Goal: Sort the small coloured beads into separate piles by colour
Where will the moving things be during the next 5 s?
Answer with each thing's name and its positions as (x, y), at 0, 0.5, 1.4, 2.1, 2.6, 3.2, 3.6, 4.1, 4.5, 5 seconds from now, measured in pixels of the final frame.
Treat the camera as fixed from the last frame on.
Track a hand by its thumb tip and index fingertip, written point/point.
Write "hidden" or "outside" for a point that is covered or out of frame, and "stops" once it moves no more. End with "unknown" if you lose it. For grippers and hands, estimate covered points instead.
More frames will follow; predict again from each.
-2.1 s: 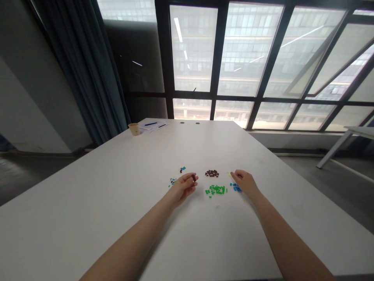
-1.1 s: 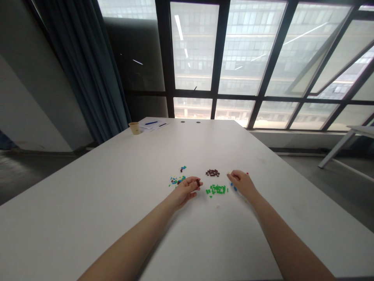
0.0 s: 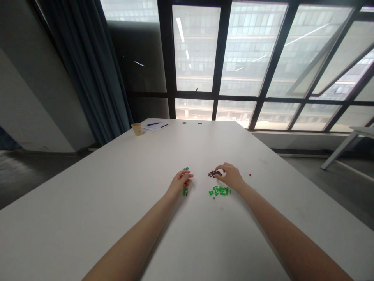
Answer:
small dark brown bead: (185, 172) (185, 172) hidden hidden (201, 181) (205, 185) (206, 188) (206, 190) (207, 175) hidden
left hand: (191, 174)/(190, 173) (178, 170)/(179, 168) (185, 176)/(187, 170) (187, 176)/(189, 175) (202, 183)/(201, 182) (206, 188)/(205, 186) (207, 188)/(206, 190) (207, 190)/(207, 191) (197, 178)/(197, 177) (187, 170)/(187, 172)
right hand: (216, 175)/(216, 171) (213, 172)/(212, 169) (227, 176)/(225, 177) (227, 176)/(225, 178) (224, 178)/(222, 179) (217, 181)/(214, 182) (208, 190)/(203, 186) (207, 191)/(202, 190) (210, 175)/(207, 176) (210, 172)/(209, 173)

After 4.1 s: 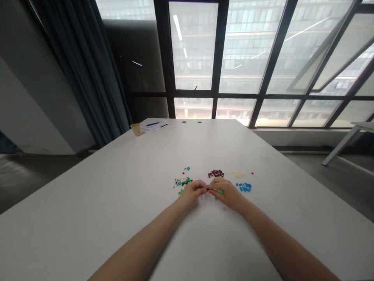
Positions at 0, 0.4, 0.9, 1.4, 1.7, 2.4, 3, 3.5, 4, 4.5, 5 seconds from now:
small dark brown bead: (208, 190) (208, 175) hidden hidden hidden hidden hidden hidden hidden hidden hidden
pale yellow bead: hidden hidden hidden hidden hidden hidden (204, 176) (212, 182) (235, 172) (246, 174) hidden
left hand: (209, 190)/(208, 190) (198, 177)/(198, 177) (188, 170)/(188, 172) (183, 169)/(186, 166) (189, 171)/(193, 166) (181, 180)/(186, 181) (204, 180)/(205, 174) (211, 187)/(213, 181) (203, 181)/(204, 173) (188, 175)/(188, 168) (189, 176)/(192, 170)
right hand: (209, 191)/(204, 190) (211, 174)/(208, 175) (211, 170)/(210, 172) (225, 170)/(225, 176) (229, 172)/(228, 177) (230, 172)/(229, 177) (232, 172)/(229, 176) (217, 187)/(214, 183) (235, 172)/(233, 172) (247, 174)/(246, 173) (243, 170)/(242, 172)

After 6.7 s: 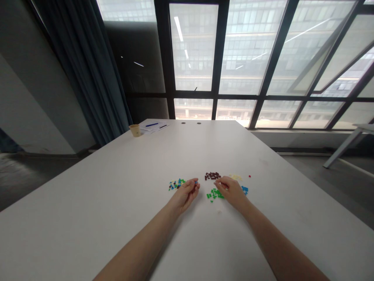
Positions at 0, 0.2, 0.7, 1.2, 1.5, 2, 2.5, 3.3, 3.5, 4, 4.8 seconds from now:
blue bead: (196, 182) (198, 185) (200, 186) (203, 190) (209, 188) (236, 186) hidden hidden hidden hidden hidden
whitish bead: hidden hidden hidden hidden hidden hidden hidden hidden hidden (196, 183) (202, 190)
left hand: (196, 182)/(196, 180) (196, 183)/(196, 182) (199, 184)/(199, 182) (203, 189)/(204, 185) (204, 188)/(205, 185) (191, 179)/(190, 176) (178, 172)/(178, 171) (188, 183)/(190, 185) (186, 183)/(189, 184) (196, 184)/(196, 184) (203, 192)/(201, 189)
right hand: (217, 183)/(216, 186) (216, 185)/(214, 188) (213, 186)/(212, 190) (208, 192)/(205, 189) (212, 187)/(209, 187) (238, 185)/(237, 186) (240, 181)/(235, 181) (229, 180)/(225, 181) stops

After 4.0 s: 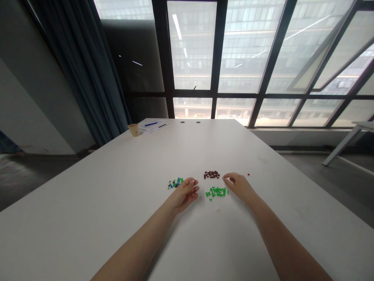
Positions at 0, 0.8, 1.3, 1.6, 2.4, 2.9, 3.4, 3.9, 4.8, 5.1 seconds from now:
whitish bead: (195, 182) (201, 188) (204, 191) (208, 194) (219, 205) (219, 209) stops
blue bead: hidden hidden hidden hidden hidden hidden hidden (170, 182) (198, 185) (200, 186)
left hand: (194, 182)/(194, 182) (201, 190)/(200, 188) (204, 192)/(204, 190) (209, 198)/(208, 195) (204, 191)/(203, 187) (183, 174)/(183, 172) (167, 184)/(173, 180) (170, 182)/(174, 182) (198, 184)/(195, 181) (200, 186)/(197, 183)
right hand: (226, 179)/(222, 180) (225, 179)/(221, 180) (221, 180)/(217, 180) (212, 194)/(207, 193) (223, 203)/(218, 204) (222, 193)/(221, 197) (220, 191)/(224, 198) (219, 191)/(225, 198) (213, 191)/(213, 197) (210, 190)/(206, 190)

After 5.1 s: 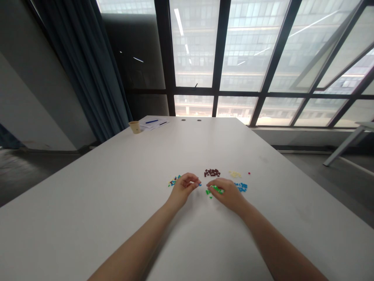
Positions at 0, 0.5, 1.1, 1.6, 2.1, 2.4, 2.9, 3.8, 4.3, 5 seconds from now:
blue bead: (200, 184) (204, 189) (230, 182) (236, 185) hidden hidden hidden hidden hidden hidden
blue bead: hidden hidden hidden hidden hidden hidden hidden (182, 174) (186, 176) (195, 182)
left hand: (200, 184)/(197, 181) (204, 190)/(201, 183) (202, 187)/(199, 181) (198, 183)/(197, 179) (173, 174)/(176, 173) (179, 177)/(182, 176) (176, 180)/(180, 179) (184, 173)/(182, 170) (186, 175)/(184, 171) (195, 181)/(193, 173)
right hand: (210, 188)/(206, 188) (208, 189)/(205, 189) (230, 182)/(228, 183) (237, 185)/(235, 187) (229, 181)/(231, 186) (228, 182)/(229, 187) (226, 183)/(228, 188) stops

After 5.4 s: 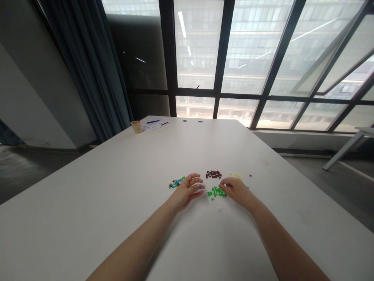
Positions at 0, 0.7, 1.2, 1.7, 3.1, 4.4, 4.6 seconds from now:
blue bead: (200, 187) (209, 192) (249, 189) hidden hidden hidden hidden
pale yellow bead: hidden hidden hidden hidden (186, 178) (204, 189) (204, 190)
left hand: (202, 186)/(199, 177) (209, 195)/(207, 185) (191, 177)/(189, 174) (180, 171)/(180, 169) (188, 179)/(189, 177) (205, 191)/(207, 191) (205, 191)/(207, 191)
right hand: (220, 186)/(220, 191) (212, 196)/(209, 198) (249, 190)/(249, 192) (252, 187)/(252, 190) (243, 182)/(249, 190) (224, 186)/(227, 193) (219, 186)/(218, 188)

